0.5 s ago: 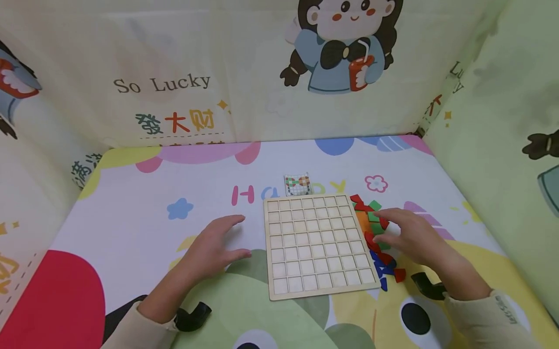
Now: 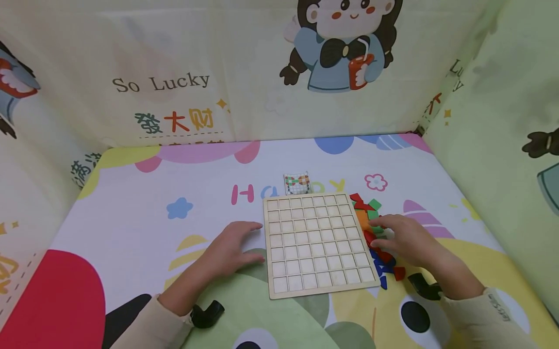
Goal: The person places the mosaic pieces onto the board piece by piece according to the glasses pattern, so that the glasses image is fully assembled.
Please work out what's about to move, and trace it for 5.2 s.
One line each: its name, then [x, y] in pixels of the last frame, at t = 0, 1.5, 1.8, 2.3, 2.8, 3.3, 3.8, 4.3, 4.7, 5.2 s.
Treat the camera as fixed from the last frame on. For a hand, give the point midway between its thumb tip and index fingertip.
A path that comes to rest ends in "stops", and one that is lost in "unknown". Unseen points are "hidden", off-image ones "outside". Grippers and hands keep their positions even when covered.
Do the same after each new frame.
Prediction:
red quarter-circle tile: [369, 237] [369, 237] [369, 237] [369, 237] [374, 237] [375, 241] [364, 230] [322, 216] [298, 215] [281, 214]
right hand: [370, 237] [369, 243] [373, 247] [381, 250] [374, 244] [379, 247] [368, 235] [327, 219] [301, 217] [283, 216]

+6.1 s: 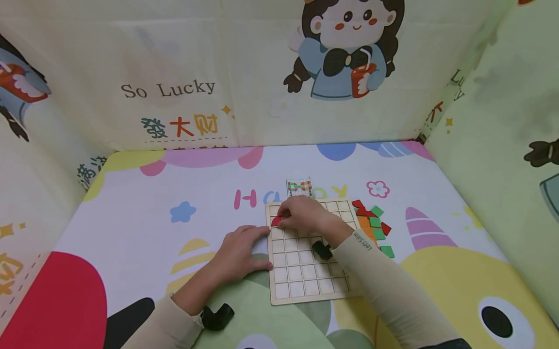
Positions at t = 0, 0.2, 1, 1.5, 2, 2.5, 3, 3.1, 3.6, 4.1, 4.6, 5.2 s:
green square tile: [387, 251] [387, 251] [387, 251] [387, 251] [387, 251] [387, 251] [387, 251] [387, 251] [387, 249] [387, 249] [384, 246] [366, 237]
right hand: [278, 225] [278, 224] [301, 217] [338, 223] [365, 230] [381, 242] [387, 252] [388, 253] [389, 253] [389, 254] [389, 252] [370, 241]

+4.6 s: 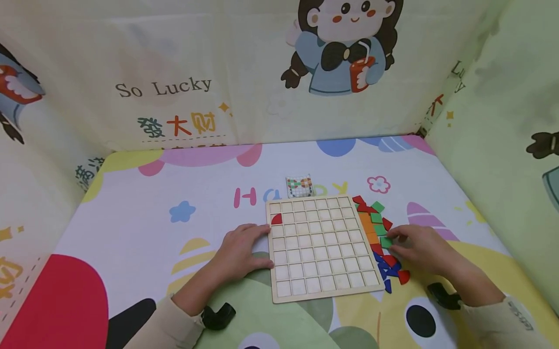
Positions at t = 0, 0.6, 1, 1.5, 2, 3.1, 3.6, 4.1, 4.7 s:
green square tile: [386, 242] [367, 234] [348, 232] [318, 229] [299, 229] [281, 232] stops
right hand: [391, 248] [371, 238] [352, 234] [322, 231] [301, 230] [279, 233] [278, 232] [276, 234] [288, 228]

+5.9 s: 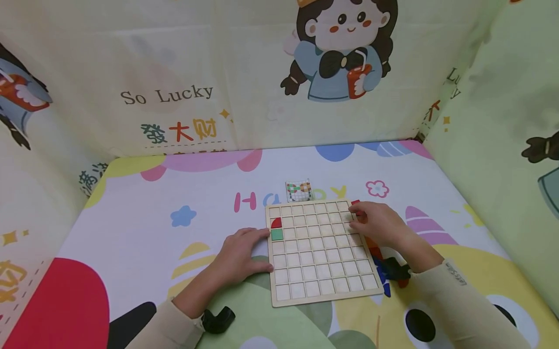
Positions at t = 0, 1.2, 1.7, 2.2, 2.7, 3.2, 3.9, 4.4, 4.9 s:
red quarter-circle tile: [361, 212] [361, 212] [359, 209] [359, 209] [358, 209] [347, 211] [325, 221] [305, 229] [288, 238]
right hand: [351, 220] [358, 211] [357, 211] [361, 213] [360, 212] [348, 214] [326, 225] [305, 234] [286, 245]

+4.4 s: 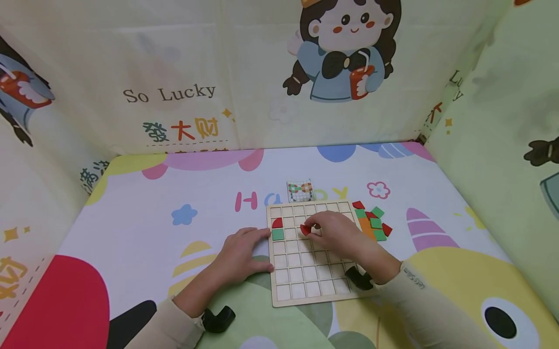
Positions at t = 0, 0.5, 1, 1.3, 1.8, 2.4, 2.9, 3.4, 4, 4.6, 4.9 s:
red quarter-circle tile: [306, 230] [289, 238] [280, 248] stops
right hand: [306, 234] [287, 245] [280, 253] [279, 253] [279, 252] [279, 251] [281, 249] [302, 241] [333, 229] [362, 222] [369, 223]

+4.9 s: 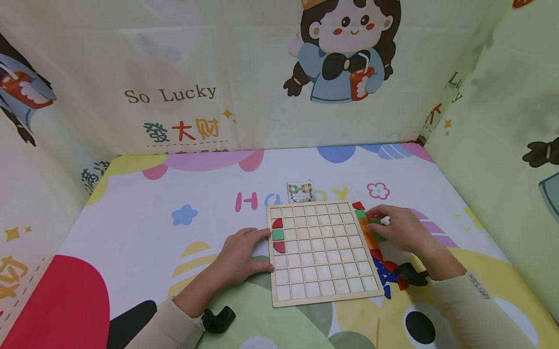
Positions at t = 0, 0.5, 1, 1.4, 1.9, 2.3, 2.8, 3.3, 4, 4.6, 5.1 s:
green square tile: [376, 222] [375, 223] [374, 222] [374, 220] [359, 220] [343, 224] [322, 229] [305, 235] [294, 244] stops
right hand: [369, 223] [374, 224] [376, 225] [374, 224] [361, 221] [344, 225] [323, 231] [304, 238] [292, 248] stops

